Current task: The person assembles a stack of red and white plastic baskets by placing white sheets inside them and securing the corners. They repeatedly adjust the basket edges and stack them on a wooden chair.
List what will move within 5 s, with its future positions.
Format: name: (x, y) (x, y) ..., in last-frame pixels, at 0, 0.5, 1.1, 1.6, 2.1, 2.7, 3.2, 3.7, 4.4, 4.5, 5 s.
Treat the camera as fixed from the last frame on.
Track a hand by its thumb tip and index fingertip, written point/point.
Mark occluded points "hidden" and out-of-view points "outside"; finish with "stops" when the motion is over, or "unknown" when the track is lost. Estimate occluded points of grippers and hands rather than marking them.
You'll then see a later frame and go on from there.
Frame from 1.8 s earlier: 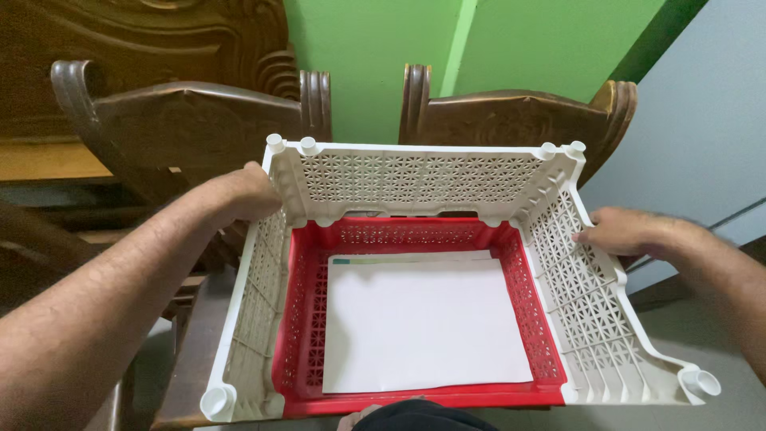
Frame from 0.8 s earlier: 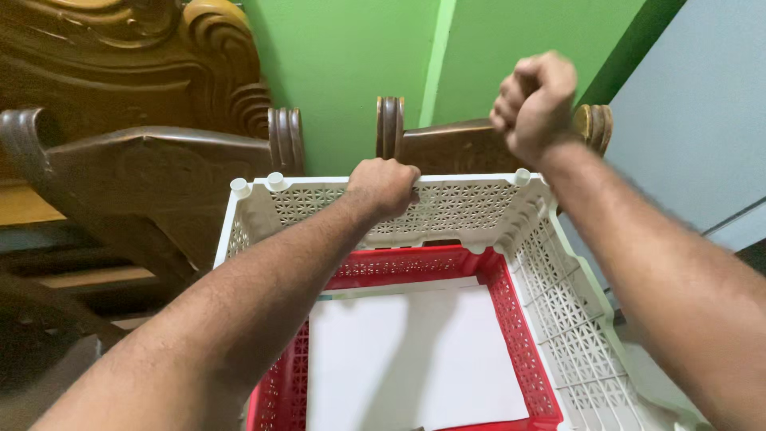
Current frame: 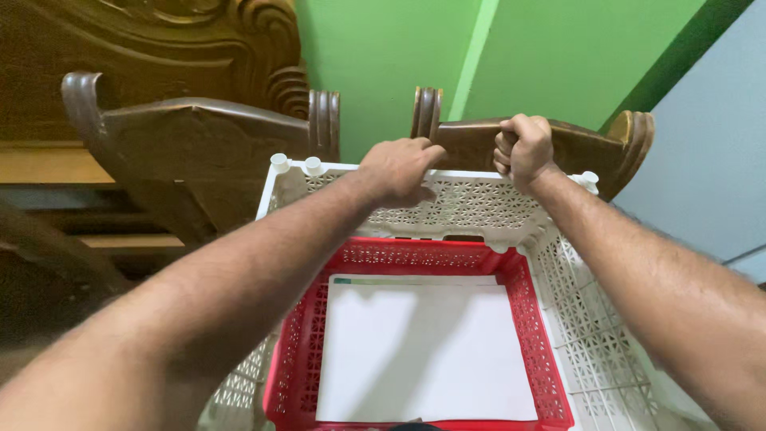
left hand: (433, 201)/(437, 160) (304, 174)/(300, 163) (298, 177)/(293, 167) (301, 179)/(291, 170) (297, 178)/(293, 169) (296, 179)/(293, 168) (297, 177)/(295, 168) (301, 180)/(294, 153) (372, 84)/(368, 73) (368, 75)/(358, 58) (426, 175)/(403, 124)
right hand: (508, 120)/(532, 142) (408, 84)/(434, 106) (317, 69)/(340, 98) (314, 78)/(333, 100) (333, 81)/(355, 111) (364, 83)/(384, 108) (412, 96)/(428, 119) (560, 66)/(566, 94) (568, 68)/(536, 50) (583, 62)/(551, 33) (460, 189)/(467, 119)

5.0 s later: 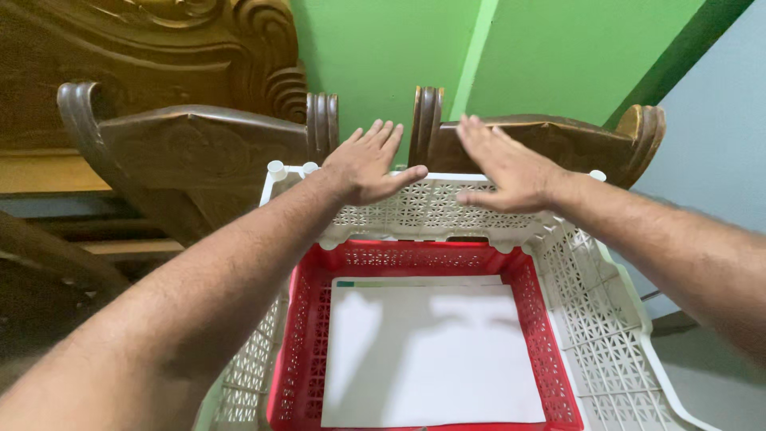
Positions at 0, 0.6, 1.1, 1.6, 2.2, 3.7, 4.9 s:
left hand: (428, 174)/(403, 122) (365, 204)/(361, 194) (370, 212)/(365, 190) (316, 185)/(315, 168) (306, 188)/(306, 181) (382, 244)/(365, 253) (328, 244)/(324, 258)
right hand: (463, 188)/(470, 115) (491, 207)/(507, 200) (484, 210)/(488, 190) (570, 189)/(569, 178) (565, 192)/(568, 184) (500, 276)/(507, 264) (507, 254)/(503, 255)

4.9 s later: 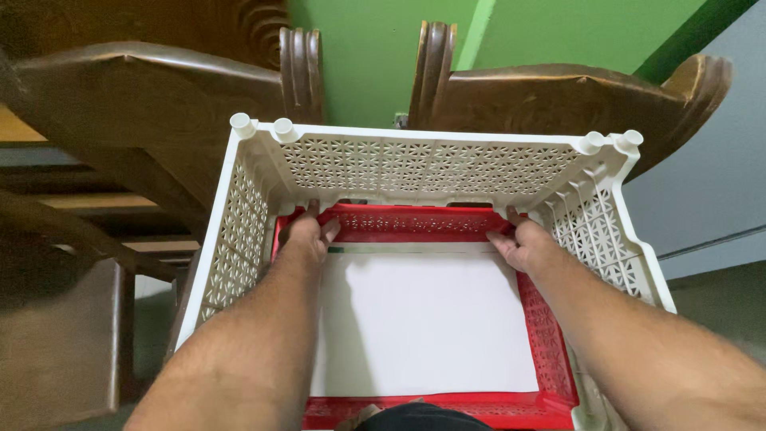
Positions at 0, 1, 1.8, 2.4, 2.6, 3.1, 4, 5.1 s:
red and white plastic basket rack: (419, 290) (419, 290) (419, 290) (419, 290) (419, 290) (419, 290) (421, 305) (423, 308)
left hand: (315, 200)/(312, 214) (317, 208)/(310, 211) (346, 206)/(348, 210) (343, 356)/(332, 333) outside/(311, 409) outside/(154, 420) (208, 306)/(206, 293) (231, 413)/(242, 374)
right hand: (512, 212)/(507, 213) (510, 209)/(518, 213) (528, 215)/(521, 212) (629, 377)/(616, 358) outside (618, 409)/(638, 378) (696, 315)/(658, 312) (623, 257)/(615, 253)

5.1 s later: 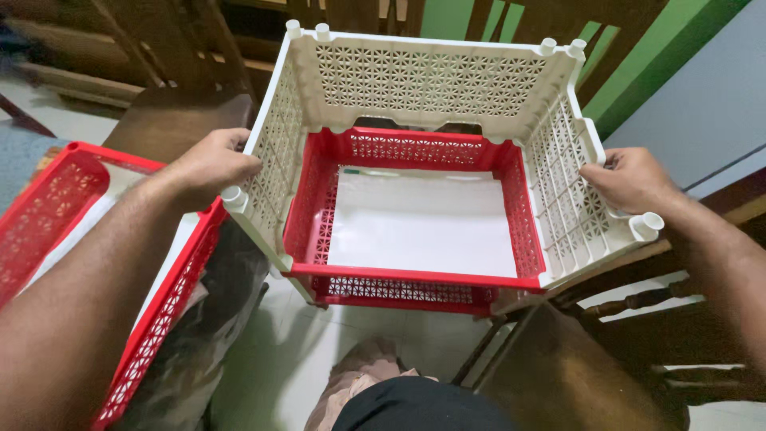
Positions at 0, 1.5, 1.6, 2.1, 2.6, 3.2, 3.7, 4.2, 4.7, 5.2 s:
red and white plastic basket rack: (416, 201) (425, 195) (428, 197) (421, 184) (422, 183) (407, 160) (401, 177) (386, 166) (388, 162) (379, 186)
left hand: (258, 168)/(271, 157) (266, 125)/(285, 113) (271, 118)/(289, 108) (286, 110)/(300, 107) (288, 101)/(300, 94) (280, 91)/(293, 84) (268, 86)/(284, 82) (263, 81)/(279, 77) (250, 87)/(268, 80) (240, 113)/(255, 105)
right hand: (586, 168)/(586, 173) (617, 161)/(612, 167) (626, 166)/(618, 172) (604, 186)/(593, 187) (608, 202)/(593, 216) (595, 176)/(600, 178) (615, 207)/(601, 211) (591, 204)/(583, 210) (584, 161)/(576, 166) (563, 166)/(567, 167)

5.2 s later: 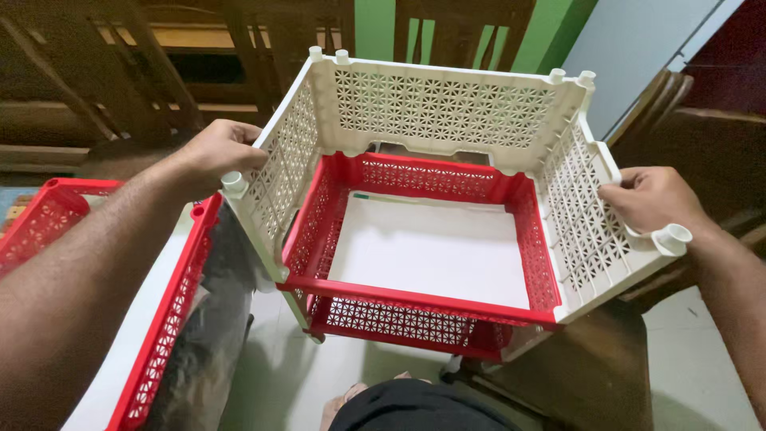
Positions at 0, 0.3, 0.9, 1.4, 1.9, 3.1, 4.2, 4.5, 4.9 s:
red and white plastic basket rack: (426, 230) (395, 256) (403, 248) (413, 243) (370, 278) stops
red basket lined with white paper: (102, 311) (102, 311) (102, 311) (102, 311) (102, 311) outside (343, 65) (419, 80) (426, 74)
left hand: (265, 162)/(278, 152) (249, 180)/(265, 169) (235, 180)/(251, 163) (245, 172)/(245, 150) (184, 272)/(183, 259) outside (18, 146)/(62, 141) (78, 53)/(134, 75) (89, 43)/(150, 62)
right hand: (604, 193)/(605, 193) (580, 206)/(579, 205) (558, 203)/(560, 201) (554, 197)/(558, 201) (525, 285)/(516, 284) (238, 302)/(251, 295) (586, 134)/(594, 121) (693, 91)/(680, 100) (722, 84)/(713, 93)

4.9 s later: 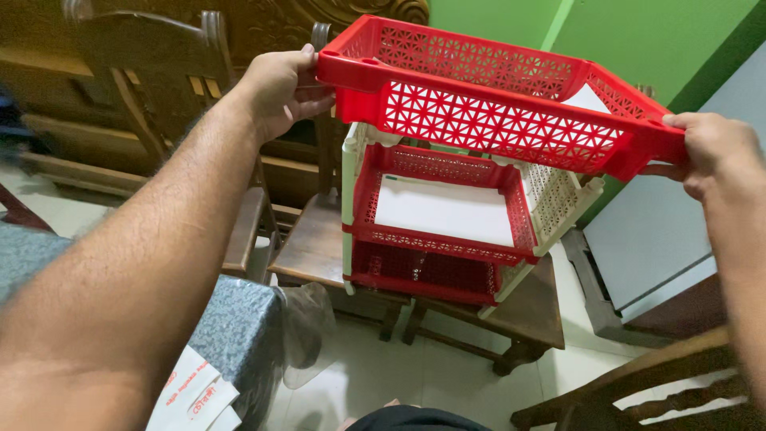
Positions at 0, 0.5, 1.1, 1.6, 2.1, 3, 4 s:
red basket lined with white paper: (485, 98) (461, 78) (421, 67) (396, 124) (412, 143) (512, 134) (487, 121)
left hand: (309, 44)/(335, 61) (319, 94)/(319, 100) (369, 140)/(363, 157) (175, 76)/(261, 132) (339, 133)/(362, 133) (332, 98)/(328, 117) (339, 91)/(335, 93)
right hand: (671, 114)/(667, 123) (649, 100)/(641, 101) (426, 118)/(425, 127) (510, 159)/(523, 163) (658, 117)/(560, 141) (681, 169)/(648, 155) (637, 136)/(621, 151)

